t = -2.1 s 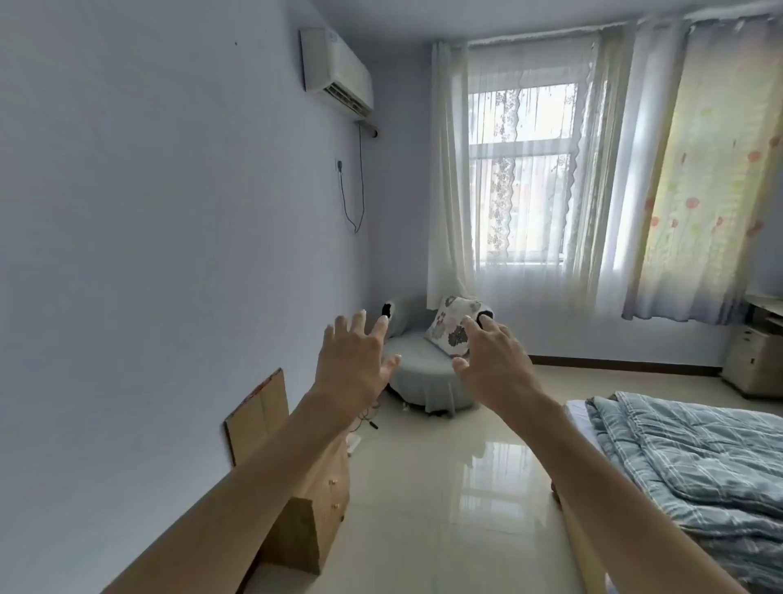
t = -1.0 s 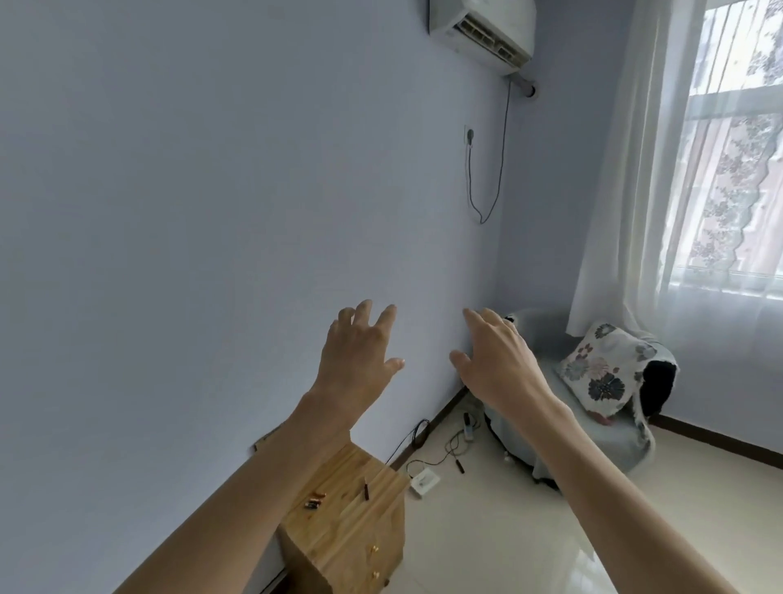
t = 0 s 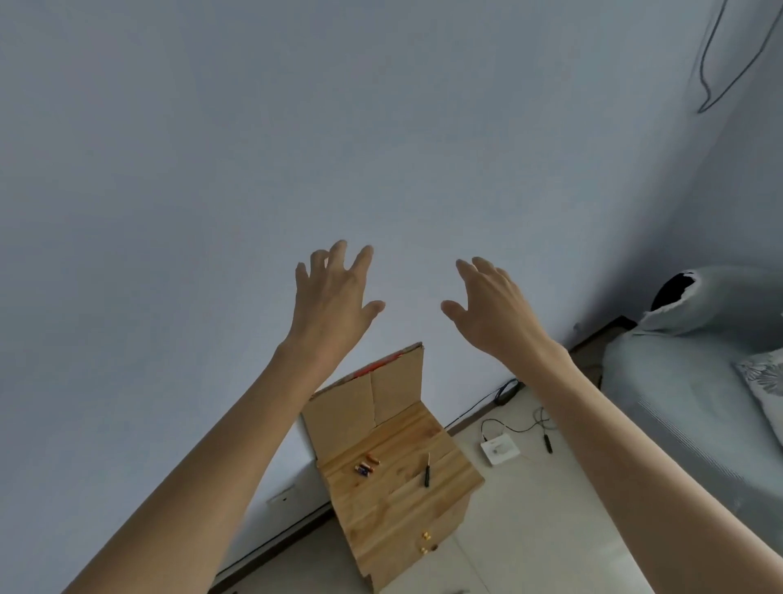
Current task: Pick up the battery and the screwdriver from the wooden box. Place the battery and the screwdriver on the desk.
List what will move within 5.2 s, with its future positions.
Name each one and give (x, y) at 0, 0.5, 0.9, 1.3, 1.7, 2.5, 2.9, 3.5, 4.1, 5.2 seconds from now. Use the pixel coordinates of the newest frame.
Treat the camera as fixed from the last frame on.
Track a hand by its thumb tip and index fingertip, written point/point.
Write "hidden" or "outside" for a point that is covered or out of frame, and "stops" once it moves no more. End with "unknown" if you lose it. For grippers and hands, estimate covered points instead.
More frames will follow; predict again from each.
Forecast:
bunch of batteries: (366, 465) (366, 465) (366, 465) (366, 465) (366, 465) (368, 466) (371, 463) (374, 459) (387, 411) (555, 275)
small black screwdriver: (427, 472) (427, 472) (427, 472) (427, 472) (427, 472) (427, 469) (426, 469) (425, 465) (422, 422) (597, 307)
left hand: (382, 300)/(365, 244) (384, 312)/(367, 282) (388, 394)/(372, 370) (382, 446)/(368, 425) (382, 464)/(366, 448) (376, 473)/(369, 459) (380, 468)/(371, 456) (381, 465)/(374, 456) (396, 421)/(390, 407) (562, 289)/(565, 275)
right hand: (449, 300)/(465, 276) (435, 302)/(438, 280) (428, 367)/(428, 348) (424, 428)/(422, 412) (425, 462)/(425, 448) (420, 474)/(423, 457) (423, 474)/(422, 457) (426, 470)/(421, 457) (426, 430)/(415, 418) (595, 312)/(599, 292)

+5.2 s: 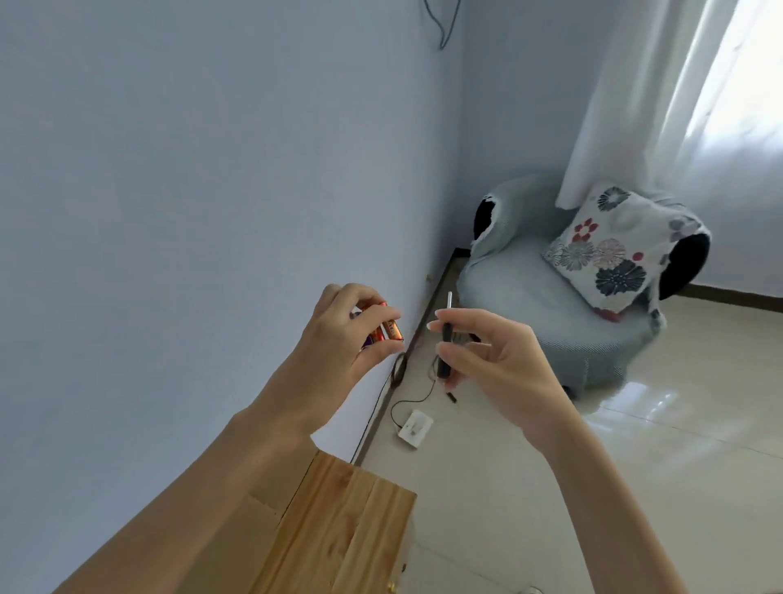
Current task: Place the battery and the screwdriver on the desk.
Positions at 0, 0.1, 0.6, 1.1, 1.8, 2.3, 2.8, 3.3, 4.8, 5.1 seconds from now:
bunch of batteries: (382, 328) (437, 316) outside outside outside outside outside outside outside outside
small black screwdriver: (445, 343) (498, 335) outside outside outside outside outside outside outside outside
left hand: (397, 345)/(394, 313) (448, 333)/(446, 304) outside outside outside outside outside outside outside outside
right hand: (445, 349)/(439, 320) (493, 343)/(490, 313) outside outside outside outside outside outside unknown

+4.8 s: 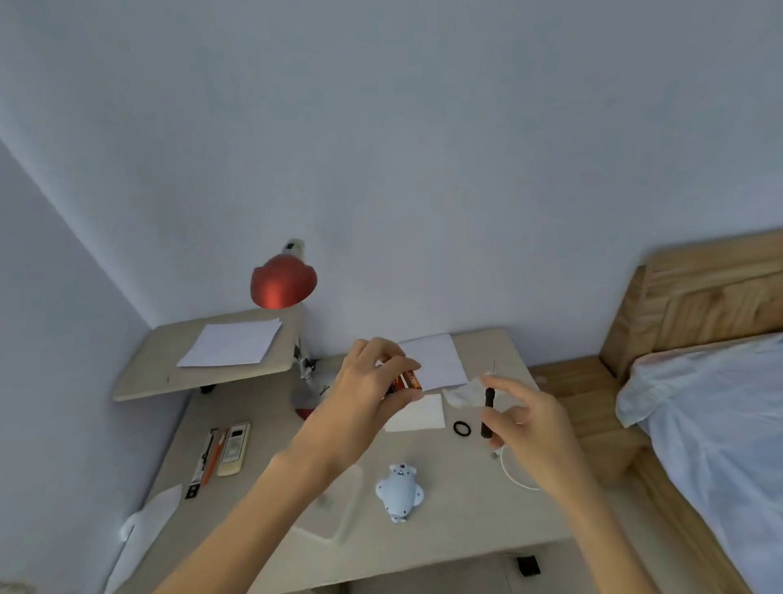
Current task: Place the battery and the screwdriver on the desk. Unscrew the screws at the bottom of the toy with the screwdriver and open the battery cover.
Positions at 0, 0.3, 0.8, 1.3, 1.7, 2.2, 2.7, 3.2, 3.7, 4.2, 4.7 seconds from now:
bunch of batteries: (404, 380) (409, 380) (417, 405) (418, 418) (412, 412) stops
small black screwdriver: (488, 405) (473, 415) (456, 450) (456, 465) (457, 469) (460, 460) (462, 456) (444, 456) (442, 460) (439, 458) (446, 459)
pale blue bear toy: (399, 492) (399, 492) (399, 492) (399, 492) (399, 492) (404, 486) (417, 484) (422, 482) stops
left hand: (416, 388)/(415, 362) (416, 385)/(417, 369) (419, 410)/(418, 401) (421, 423)/(421, 415) (408, 424)/(401, 408) (420, 494)/(394, 466) (431, 502)/(415, 467) (430, 499)/(419, 464) stops
right hand: (486, 411)/(481, 378) (473, 420)/(467, 397) (458, 459)/(451, 443) (459, 476)/(452, 459) (459, 477)/(453, 462) (464, 461)/(456, 446) (468, 447)/(460, 444) (452, 455)/(449, 464) (453, 462)/(449, 468) (440, 456)/(445, 456) (442, 457)/(453, 462)

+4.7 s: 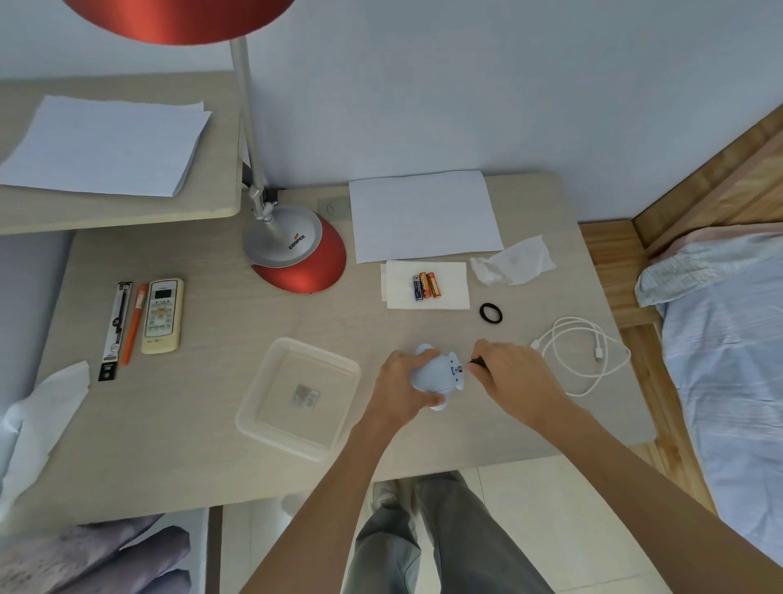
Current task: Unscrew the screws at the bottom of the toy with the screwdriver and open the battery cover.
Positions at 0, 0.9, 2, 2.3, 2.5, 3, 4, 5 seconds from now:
small black screwdriver: (477, 361) (476, 368) (509, 352) (503, 365) (503, 368) (498, 351) stops
left hand: (447, 398)/(435, 351) (446, 398)/(438, 352) (442, 396)/(438, 351) (443, 396)/(436, 348) (444, 397)/(434, 348) (444, 400)/(435, 349) (406, 387)/(412, 338) (414, 399)/(451, 370)
right hand: (473, 358)/(487, 365) (479, 365)/(485, 367) (504, 347)/(513, 362) (498, 365)/(501, 377) (497, 367)/(500, 380) (474, 387)/(469, 337) (443, 398)/(440, 369) (442, 399)/(436, 365)

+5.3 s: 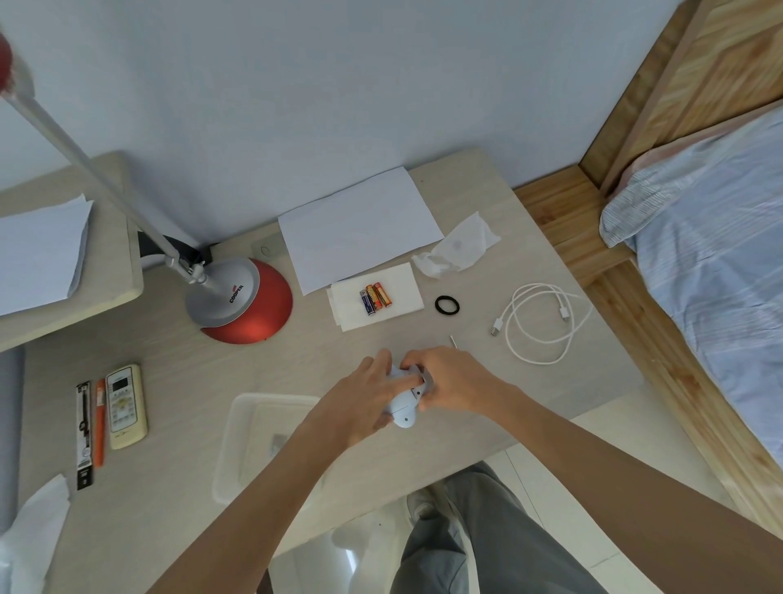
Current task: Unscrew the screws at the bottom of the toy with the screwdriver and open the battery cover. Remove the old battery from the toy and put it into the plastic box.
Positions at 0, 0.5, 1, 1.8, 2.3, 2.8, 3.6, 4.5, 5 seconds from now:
pale blue battery cover: hidden (385, 394) (364, 453) (344, 443) (342, 446) stops
dark blue battery: hidden hidden hidden (395, 380) (395, 380) hidden hidden (388, 374) (323, 392)
left hand: (389, 413)/(417, 375) (383, 427)/(404, 386) (364, 516)/(375, 455) (344, 483)/(353, 436) (368, 419)/(373, 386) (388, 416)/(399, 373) (393, 420)/(404, 373) (390, 391)/(396, 366) (328, 397)/(325, 384)

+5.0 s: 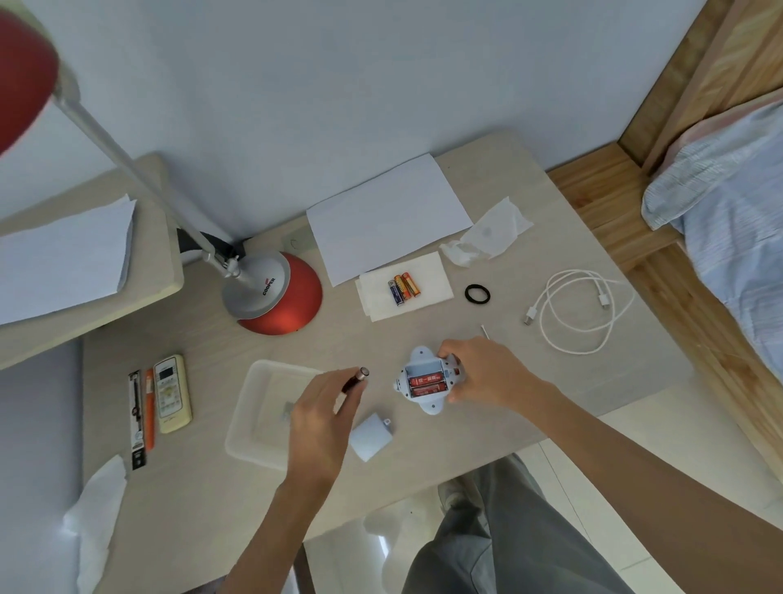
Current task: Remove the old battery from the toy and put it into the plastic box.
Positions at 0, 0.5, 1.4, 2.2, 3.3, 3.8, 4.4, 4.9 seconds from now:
dark blue battery: (354, 381) (292, 417) stops
red battery: (426, 380) (426, 380) (426, 380) (426, 380) (427, 377) (424, 374) (353, 326) (293, 385)
left hand: (359, 387)/(356, 373) (301, 418)/(301, 418) (433, 412)/(414, 365) (437, 402)/(419, 360) (439, 404)/(423, 358) (437, 403)/(423, 358) (436, 405)/(420, 361) (435, 406)/(421, 372)
right hand: (448, 392)/(442, 361) (447, 397)/(442, 365) (447, 397)/(441, 362) (470, 388)/(432, 358) (450, 391)/(428, 356) (425, 376)/(428, 365) (358, 332)/(363, 329) (306, 382)/(296, 375)

